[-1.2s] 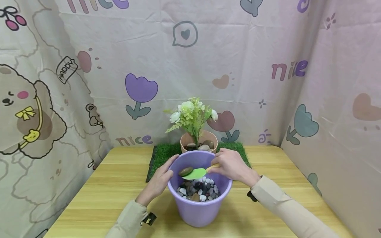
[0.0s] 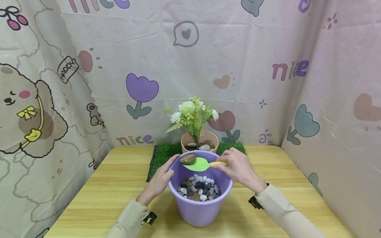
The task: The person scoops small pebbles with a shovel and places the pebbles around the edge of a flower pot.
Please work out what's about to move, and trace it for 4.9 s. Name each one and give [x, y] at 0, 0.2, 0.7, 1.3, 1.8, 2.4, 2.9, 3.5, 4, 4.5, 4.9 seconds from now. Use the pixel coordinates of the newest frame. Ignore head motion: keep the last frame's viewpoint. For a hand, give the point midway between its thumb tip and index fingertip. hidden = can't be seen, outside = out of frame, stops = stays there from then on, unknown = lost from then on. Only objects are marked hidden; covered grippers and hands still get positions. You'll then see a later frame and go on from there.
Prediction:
green trowel with yellow handle: [204, 165] [204, 164] [207, 160] [210, 152] [211, 144] [212, 142] [214, 138] [212, 142] [209, 153] [210, 168] [207, 180]
dark brown oval stone: [188, 159] [189, 160] [195, 157] [199, 149] [201, 141] [201, 144] hidden hidden hidden hidden hidden
right hand: [211, 167] [211, 166] [215, 163] [219, 154] [219, 146] [219, 142] [221, 140] [221, 145] [217, 155] [218, 168] [217, 180]

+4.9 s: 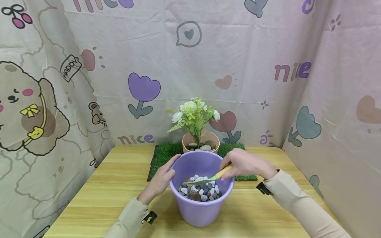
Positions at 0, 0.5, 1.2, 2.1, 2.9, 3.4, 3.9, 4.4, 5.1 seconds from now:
green trowel with yellow handle: [208, 180] [208, 198] [206, 194] [214, 186] [213, 183] [210, 180] [206, 176] [204, 174] [204, 167]
flat tan stone: [197, 197] [197, 197] [199, 186] [203, 181] [203, 178] [197, 177] [195, 175] [194, 174] [191, 164]
right hand: [218, 180] [216, 195] [215, 189] [221, 184] [220, 183] [217, 182] [212, 176] [209, 173] [212, 166]

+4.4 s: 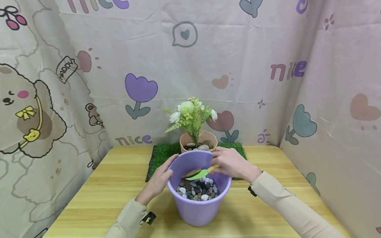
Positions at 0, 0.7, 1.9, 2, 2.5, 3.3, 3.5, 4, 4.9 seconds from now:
green trowel with yellow handle: [202, 173] [202, 166] [205, 161] [205, 159] [209, 149] [207, 145] [207, 144] [210, 142] [211, 142]
flat tan stone: [192, 173] [189, 164] [190, 158] [191, 157] [196, 143] [196, 143] hidden hidden hidden
right hand: [207, 172] [209, 166] [213, 161] [214, 160] [218, 150] [213, 147] [214, 145] [218, 142] [219, 147]

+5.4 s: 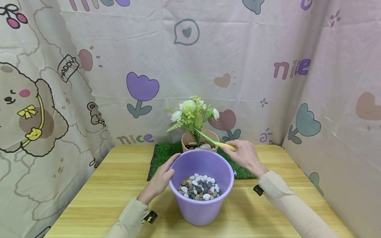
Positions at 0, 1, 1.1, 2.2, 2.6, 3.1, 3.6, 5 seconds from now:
green trowel with yellow handle: [213, 142] [202, 176] [202, 176] [200, 177] [199, 175] [199, 173] [200, 170] [205, 167]
pair of small tan pebbles: hidden hidden hidden [185, 180] [185, 179] [185, 176] [185, 173] [186, 164]
right hand: [220, 147] [210, 174] [210, 175] [205, 174] [204, 172] [204, 170] [206, 167] [214, 166]

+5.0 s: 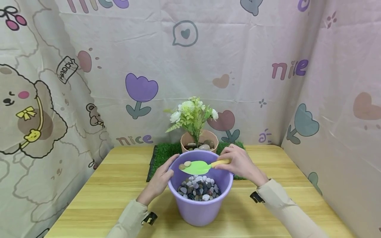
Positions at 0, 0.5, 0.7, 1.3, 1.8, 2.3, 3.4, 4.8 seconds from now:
green trowel with yellow handle: [204, 167] [206, 164] [207, 162] [208, 150] [206, 149] [203, 147] [204, 141] [245, 164]
pair of small tan pebbles: [185, 165] [189, 158] [191, 156] [193, 143] [192, 141] hidden hidden hidden
right hand: [212, 167] [215, 167] [217, 166] [216, 155] [210, 153] [207, 152] [211, 148] [249, 181]

